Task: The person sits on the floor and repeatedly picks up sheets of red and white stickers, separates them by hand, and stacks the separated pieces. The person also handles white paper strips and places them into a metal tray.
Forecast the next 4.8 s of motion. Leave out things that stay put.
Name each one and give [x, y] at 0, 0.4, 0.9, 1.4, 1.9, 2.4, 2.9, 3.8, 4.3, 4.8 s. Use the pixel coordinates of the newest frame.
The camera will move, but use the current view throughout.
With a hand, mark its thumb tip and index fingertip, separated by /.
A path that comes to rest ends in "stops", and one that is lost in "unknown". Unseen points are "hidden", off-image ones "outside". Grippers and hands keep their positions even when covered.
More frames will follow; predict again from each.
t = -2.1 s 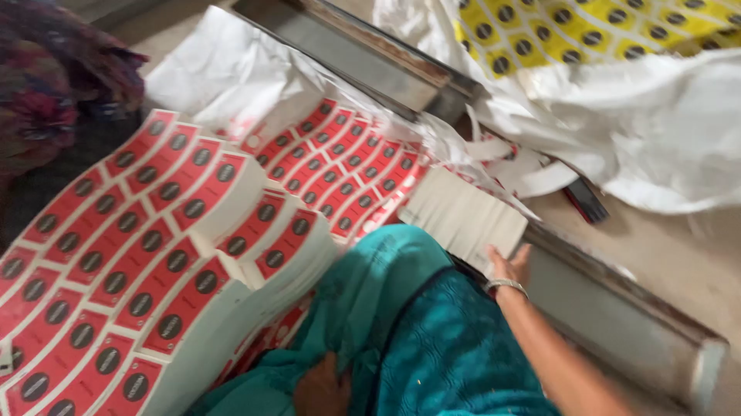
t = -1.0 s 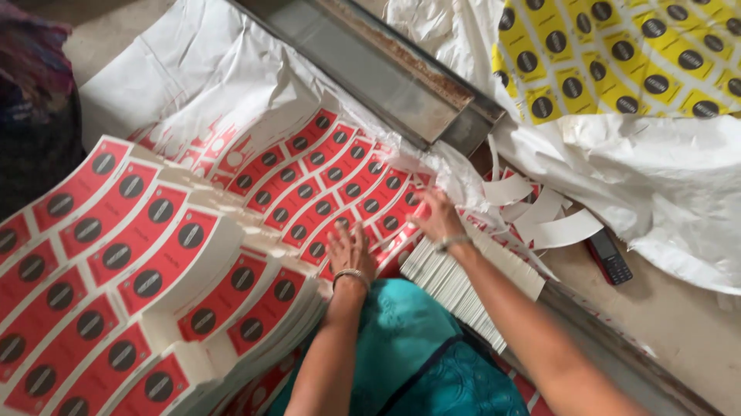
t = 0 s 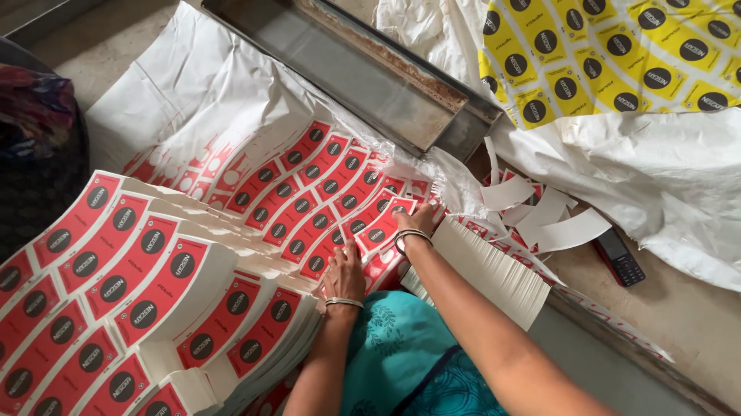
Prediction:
small stack of curved white-backed labels: [386, 225] [404, 196] [375, 266] [380, 349] [373, 356] [365, 351] [363, 355] outside outside outside
left hand: [351, 260]/[346, 241] [347, 259]/[345, 246] [367, 227]/[389, 217] [333, 304]/[376, 283] [369, 324]/[375, 301] [364, 320]/[370, 301] [362, 321]/[371, 301] [364, 399]/[395, 374] outside/[374, 397] [382, 382]/[382, 368]
right hand: [395, 214]/[416, 208] [415, 186]/[421, 189] [477, 206]/[476, 200] [433, 369]/[403, 344] [372, 263]/[370, 222] [394, 232]/[396, 232] [386, 256]/[376, 229] [355, 382]/[355, 341] [407, 401]/[387, 381] [391, 202]/[397, 206]

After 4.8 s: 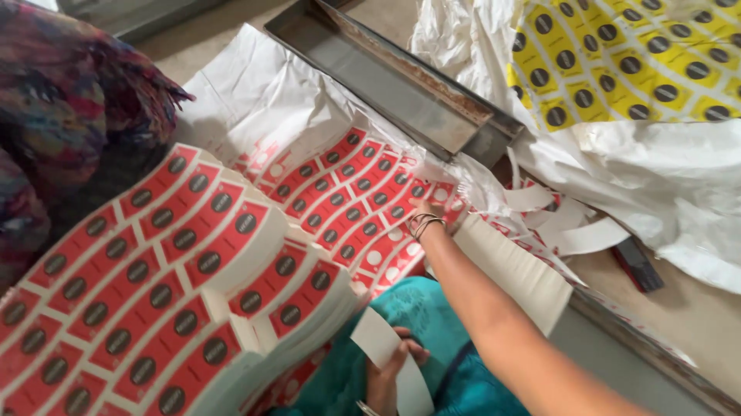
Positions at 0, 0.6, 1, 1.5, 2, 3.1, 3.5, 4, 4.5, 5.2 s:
small stack of curved white-backed labels: [394, 361] [391, 347] [395, 349] [347, 349] [308, 396] [311, 363] [293, 342] [265, 370] [313, 346] [221, 405]
sheet of red labels with black logos: [353, 196] [357, 194] [371, 147] [436, 288] [429, 405] [418, 371] [420, 402] outside [436, 414] [444, 383]
left hand: [403, 342]/[403, 333] [408, 336]/[404, 329] [406, 335]/[405, 325] [351, 339]/[363, 316] [298, 385]/[314, 336] [335, 356]/[327, 326] [329, 340]/[323, 319] [298, 352]/[283, 346] [353, 355]/[343, 343] [275, 387]/[260, 368]
right hand: [411, 198]/[415, 202] [385, 198]/[398, 199] [394, 138]/[414, 128] [521, 221]/[513, 206] [496, 361]/[481, 330] [452, 278]/[455, 252] [407, 310]/[402, 252] [382, 394]/[390, 385] [385, 347]/[360, 323] [384, 307]/[372, 290]

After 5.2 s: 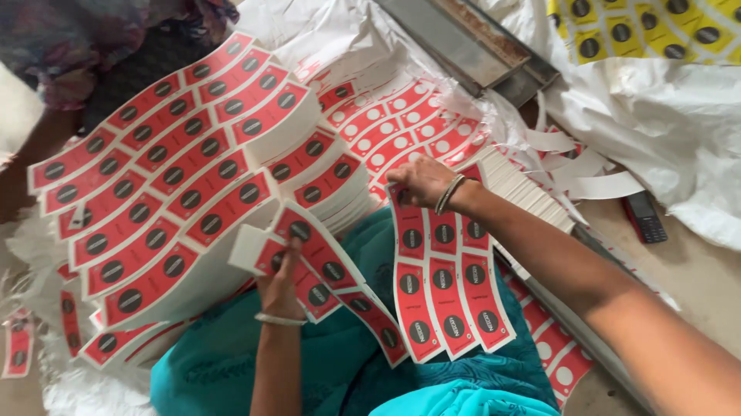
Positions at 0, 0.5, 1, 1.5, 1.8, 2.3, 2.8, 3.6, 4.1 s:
small stack of curved white-backed labels: [251, 251] [122, 241] [302, 229] [325, 250] [336, 251] [369, 294] [394, 316] [449, 362] [591, 273]
sheet of red labels with black logos: [446, 272] [452, 257] stops
left hand: [298, 244]/[286, 233] [202, 219]/[185, 193] [348, 247]/[344, 234] [340, 250]/[368, 251] [346, 258]/[372, 251] [332, 258]/[384, 245] [387, 287]/[421, 268] [440, 298]/[433, 300] [391, 242]/[366, 230]
right hand: [401, 203]/[392, 186] [343, 336]/[317, 324] [379, 261]/[366, 261] [390, 274]/[380, 259] [383, 283]/[378, 263] [424, 233]/[423, 212] [434, 324]/[398, 267] [450, 342]/[423, 323] [600, 279]/[607, 261]

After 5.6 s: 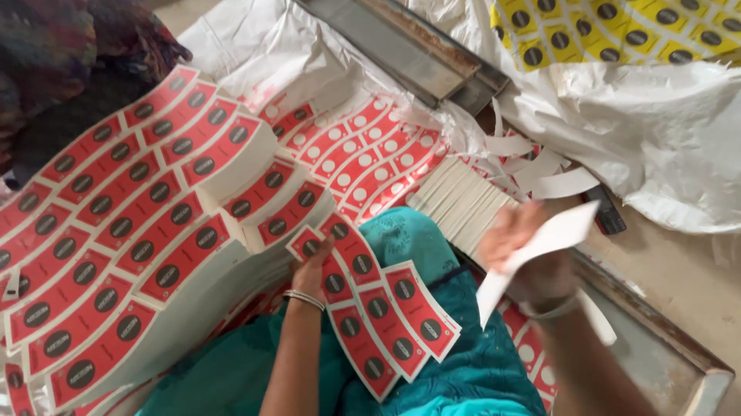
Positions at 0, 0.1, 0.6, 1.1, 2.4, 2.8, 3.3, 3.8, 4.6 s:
sheet of red labels with black logos: [370, 303] [374, 300] [397, 309] [387, 318] [394, 314] [366, 312] [390, 304] [390, 309] [398, 303]
left hand: [334, 238]/[328, 237] [339, 239]/[331, 235] [337, 232]/[359, 247] [323, 225]/[346, 236] [380, 309]/[379, 307] [353, 294]/[359, 286] [375, 300]/[373, 302] [373, 292]/[367, 293] [394, 282]/[382, 283]
right hand: [476, 236]/[474, 231] [470, 218]/[466, 210] [401, 246]/[386, 230] [439, 254]/[433, 241] [436, 290]/[430, 273] [443, 256]/[435, 247] [440, 252]/[440, 245] [444, 254]/[442, 250] [441, 266]/[443, 259]

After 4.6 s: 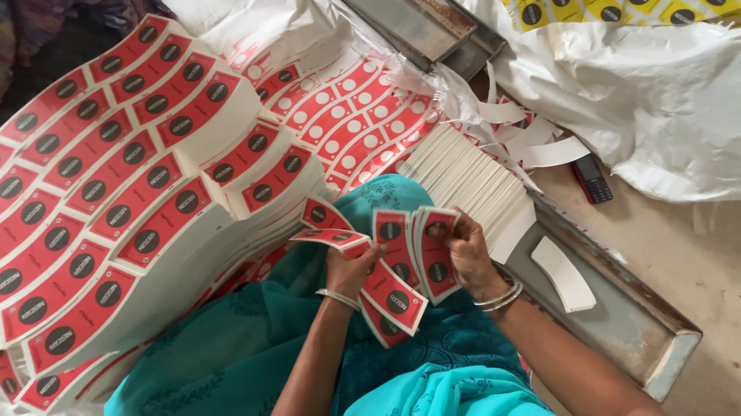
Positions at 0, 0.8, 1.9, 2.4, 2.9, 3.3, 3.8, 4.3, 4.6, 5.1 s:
sheet of red labels with black logos: [388, 266] [377, 282] [386, 248] [420, 233] [303, 335] [300, 354] [317, 320] [317, 333] [343, 342] [335, 321]
left hand: [384, 246]/[371, 247] [371, 259]/[357, 250] [390, 274]/[393, 274] [310, 218]/[335, 197] [271, 302]/[291, 277] [267, 320]/[273, 289] [279, 293]/[299, 268] [274, 292]/[302, 265] [292, 289]/[363, 282] [309, 281]/[308, 263]
right hand: [433, 230]/[435, 223] [449, 201]/[443, 192] [390, 235]/[381, 237] [419, 196]/[403, 172] [329, 269]/[322, 240] [342, 298]/[323, 256] [328, 307]/[333, 289] [331, 240]/[324, 239] [331, 298]/[348, 289] [374, 248]/[349, 247]

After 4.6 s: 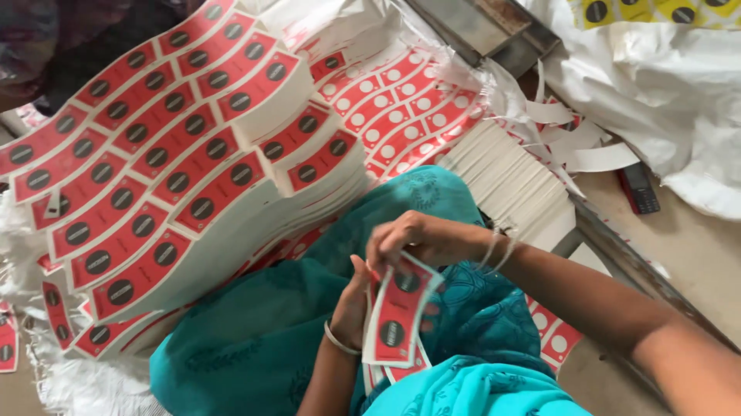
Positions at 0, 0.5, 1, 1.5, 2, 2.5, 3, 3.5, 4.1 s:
small stack of curved white-backed labels: [588, 259] [588, 259] [588, 259] [588, 259] [581, 298] [567, 290] [518, 232] [642, 290] [655, 306]
sheet of red labels with black logos: [396, 314] [387, 294] [403, 236] [468, 233] [474, 264] [475, 276] [485, 242] [634, 291] [649, 308]
left hand: [350, 258]/[416, 260] [367, 252]/[364, 236] [408, 193]/[388, 161] [503, 228]/[474, 165] [489, 229]/[487, 212] [473, 221]/[492, 233] [478, 217]/[476, 197] [550, 275]/[572, 257] [527, 290]/[540, 284]
right hand: [391, 271]/[408, 264] [434, 228]/[403, 225] [420, 235]/[407, 245] [503, 245]/[456, 242] [568, 321]/[607, 303] [585, 291]/[582, 285] [520, 257]/[521, 237] [642, 316]/[656, 301] [632, 303]/[630, 292]

